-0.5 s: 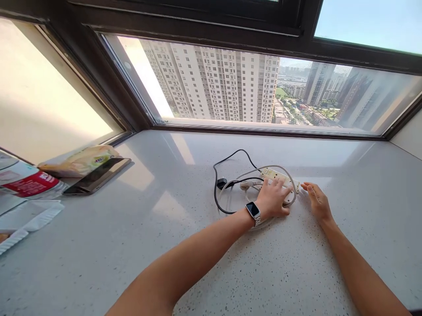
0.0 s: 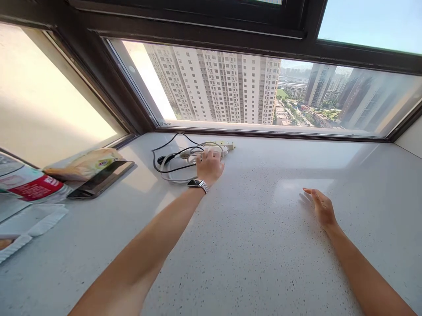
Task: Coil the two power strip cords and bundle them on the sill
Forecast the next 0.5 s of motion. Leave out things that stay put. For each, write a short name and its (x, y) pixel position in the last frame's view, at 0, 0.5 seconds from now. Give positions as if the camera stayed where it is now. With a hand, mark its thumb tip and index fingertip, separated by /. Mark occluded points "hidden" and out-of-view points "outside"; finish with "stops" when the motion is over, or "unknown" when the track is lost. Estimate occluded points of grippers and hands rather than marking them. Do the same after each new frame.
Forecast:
left hand: (226, 165)/(225, 158) (265, 223)/(251, 230)
right hand: (312, 190)/(303, 191) (298, 191)/(306, 205)

